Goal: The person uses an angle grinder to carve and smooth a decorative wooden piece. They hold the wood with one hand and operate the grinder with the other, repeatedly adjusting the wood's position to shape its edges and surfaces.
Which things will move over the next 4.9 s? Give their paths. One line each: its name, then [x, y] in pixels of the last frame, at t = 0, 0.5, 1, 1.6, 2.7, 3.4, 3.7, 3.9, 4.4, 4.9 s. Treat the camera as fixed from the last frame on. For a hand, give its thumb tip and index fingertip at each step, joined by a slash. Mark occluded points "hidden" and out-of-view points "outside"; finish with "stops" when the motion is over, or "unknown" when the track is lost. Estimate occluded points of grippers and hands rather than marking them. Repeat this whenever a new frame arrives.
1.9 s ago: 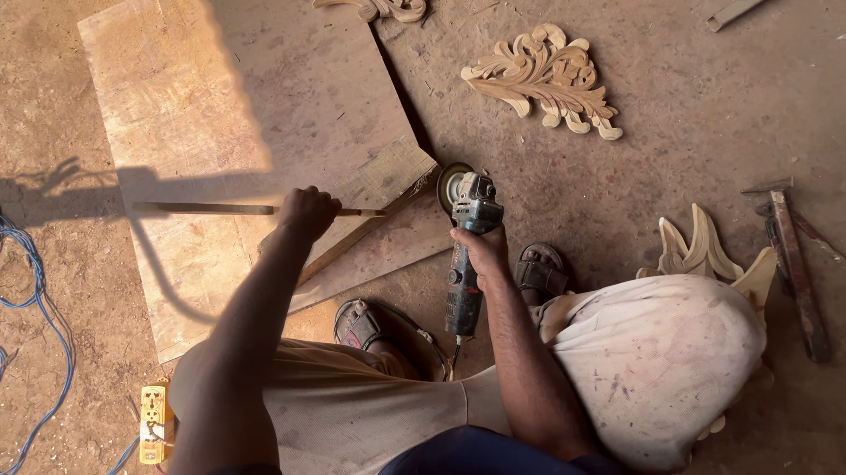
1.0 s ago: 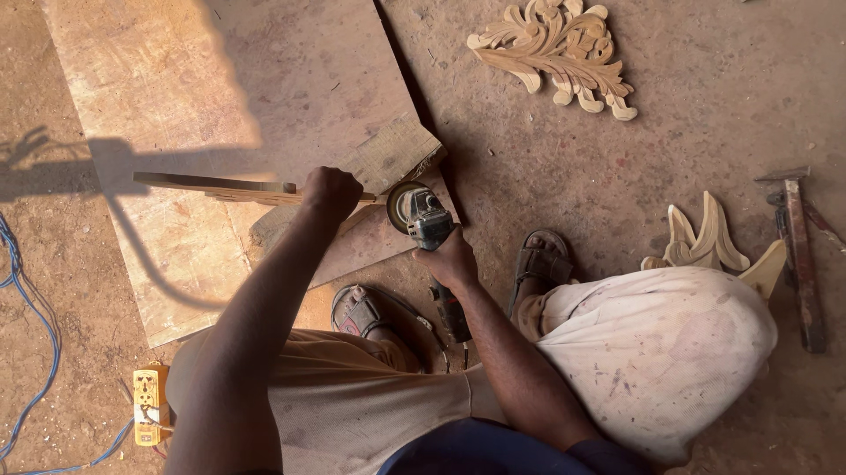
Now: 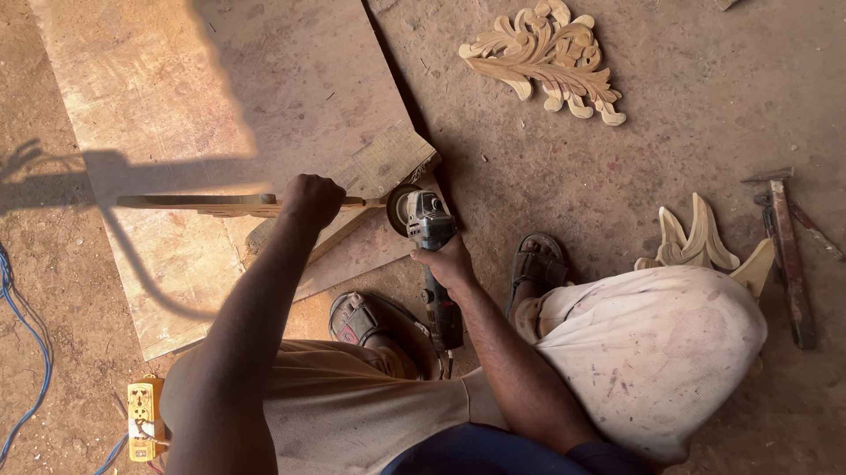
left hand: [327, 206]/[324, 208] [327, 203]/[323, 205] [316, 162]/[320, 138] [325, 161]/[333, 139] [316, 176]/[306, 169] [351, 220]/[338, 185] [355, 249]/[363, 211] [341, 225]/[350, 203] [371, 189]/[371, 186] [375, 199]/[376, 197]
right hand: [413, 256]/[421, 241] [407, 255]/[416, 240] [456, 219]/[466, 195] [449, 217]/[464, 181] [498, 200]/[476, 174] [537, 186]/[497, 181] [513, 189]/[485, 178] [500, 193]/[484, 184] [482, 229]/[488, 223] [462, 245]/[471, 238]

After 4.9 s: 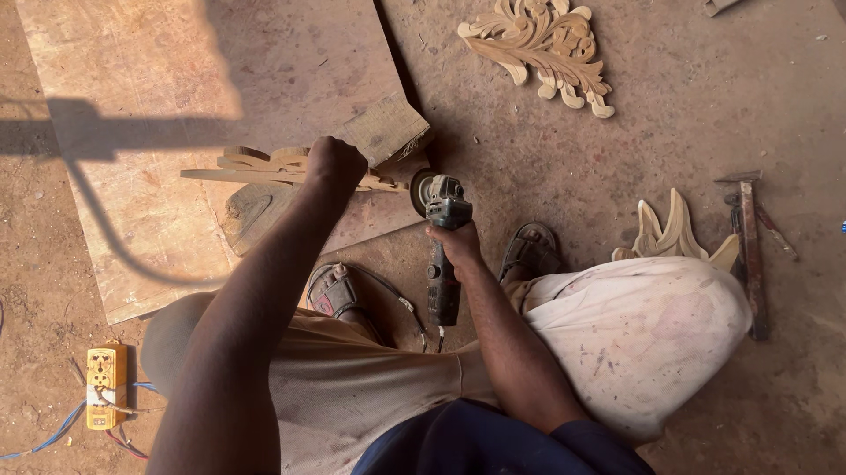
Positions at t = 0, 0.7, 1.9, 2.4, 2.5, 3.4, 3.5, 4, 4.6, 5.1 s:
left hand: [343, 178]/[344, 176] [328, 180]/[326, 179] [346, 194]/[346, 188] [358, 195]/[356, 191] [358, 196]/[356, 190] [347, 192]/[346, 186] [344, 188]/[342, 184] [318, 171]/[313, 163] [301, 172]/[288, 167] [309, 177]/[302, 175]
right hand: [428, 233]/[437, 227] [430, 230]/[439, 225] [434, 231]/[444, 222] [418, 229]/[432, 214] [416, 231]/[440, 215] [417, 233]/[441, 216] [418, 234]/[440, 219] [424, 226]/[433, 216] [405, 219]/[414, 205] [390, 225]/[401, 207]

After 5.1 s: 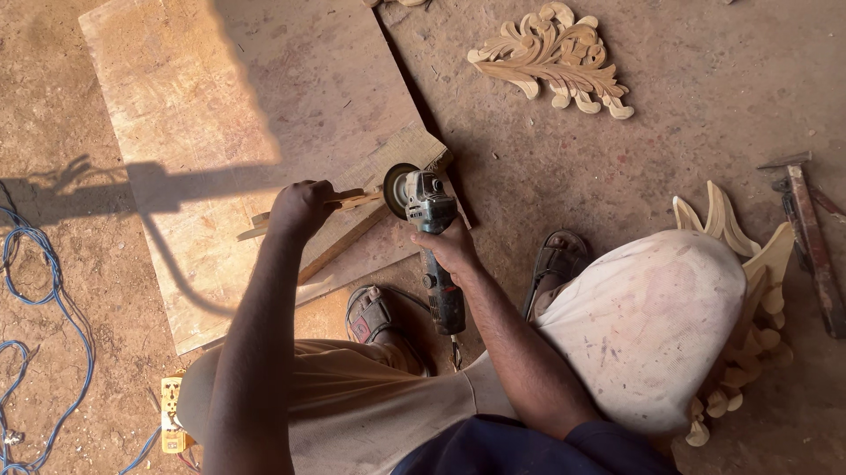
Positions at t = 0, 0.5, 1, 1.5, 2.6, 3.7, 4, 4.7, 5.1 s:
left hand: [338, 202]/[332, 200] [337, 204]/[329, 200] [340, 206]/[330, 202] [329, 196]/[324, 193] [364, 194]/[367, 186] [355, 190]/[356, 189] [315, 186]/[306, 179] [294, 207]/[262, 193] [297, 181]/[285, 178]
right hand: [413, 239]/[423, 221] [418, 236]/[426, 228] [412, 240]/[420, 223] [420, 224]/[431, 205] [417, 229]/[431, 205] [419, 225]/[429, 209] [427, 216]/[436, 203] [432, 206]/[442, 192] [441, 197]/[449, 183]

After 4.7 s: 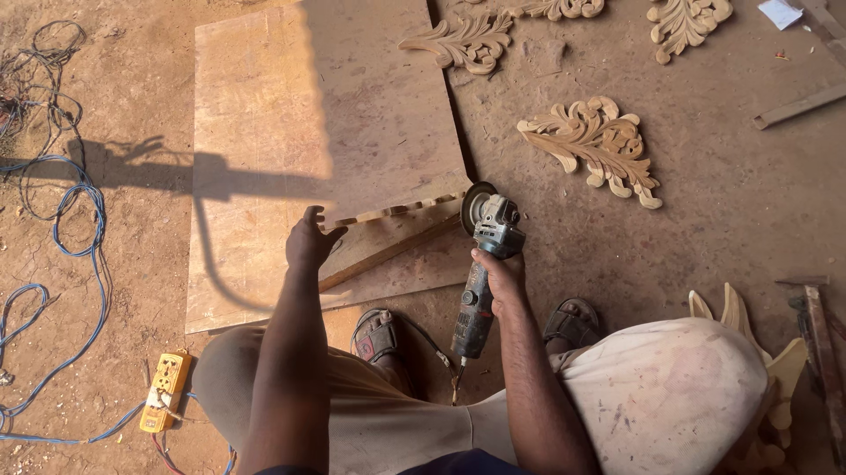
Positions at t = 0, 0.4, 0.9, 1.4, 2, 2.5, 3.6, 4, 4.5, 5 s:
left hand: [346, 231]/[321, 213] [358, 207]/[349, 202] [393, 204]/[395, 207] [410, 211]/[405, 218] [401, 206]/[405, 209] [400, 207]/[404, 211] [382, 201]/[386, 197] [383, 201]/[386, 195] [388, 200]/[391, 203] [399, 201]/[402, 201]
right hand: [475, 253]/[486, 242] [486, 246]/[495, 236] [468, 264]/[481, 248] [451, 274]/[470, 257] [452, 280]/[466, 266] [447, 277]/[465, 255] [462, 267]/[471, 250] [471, 263]/[479, 252] [458, 268]/[470, 248] [458, 268]/[468, 247]

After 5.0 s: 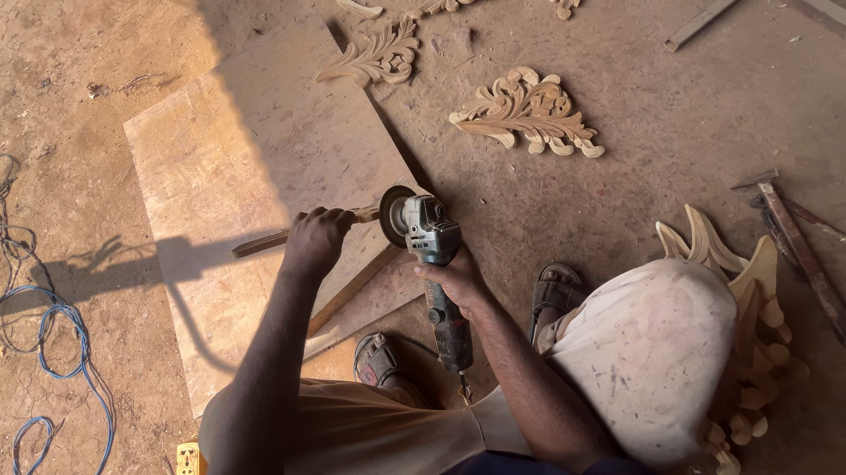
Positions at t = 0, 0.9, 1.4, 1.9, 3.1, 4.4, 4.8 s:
left hand: [347, 222]/[351, 221] [365, 249]/[340, 233] [372, 206]/[342, 195] [291, 176]/[261, 185] [279, 183]/[258, 176] [321, 160]/[292, 153] [341, 156]/[322, 148]
right hand: [418, 272]/[424, 249] [452, 246]/[462, 239] [459, 247]/[468, 241] [439, 242]/[446, 230] [416, 266]/[423, 255] [445, 262]/[454, 250] [454, 255]/[463, 242]

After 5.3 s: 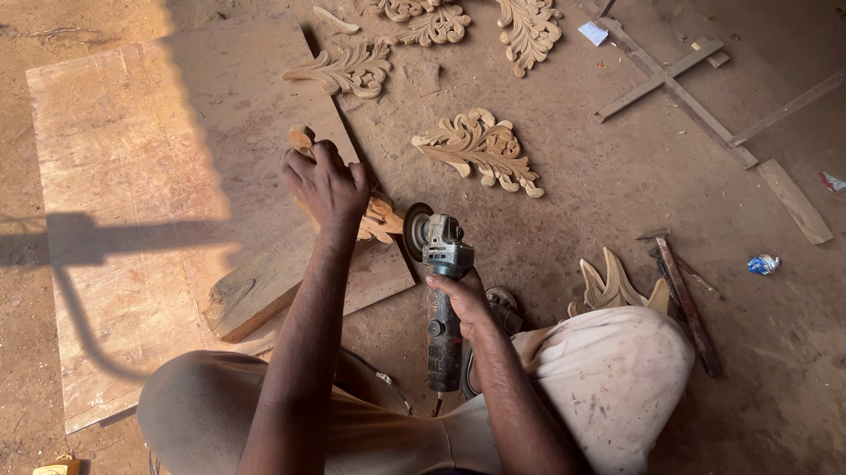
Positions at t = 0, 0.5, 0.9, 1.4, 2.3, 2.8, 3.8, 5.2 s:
left hand: [349, 168]/[332, 157] [387, 177]/[373, 163] [391, 182]/[376, 167] [401, 189]/[390, 174] [305, 174]/[287, 161] [351, 179]/[321, 169] [366, 196]/[350, 185] [385, 206]/[378, 198]
right hand: [428, 280]/[435, 271] [447, 282]/[453, 277] [449, 288]/[454, 284] [445, 288]/[452, 281] [414, 280]/[416, 276] [428, 274]/[431, 270] [419, 284]/[425, 273] [417, 287]/[425, 275]

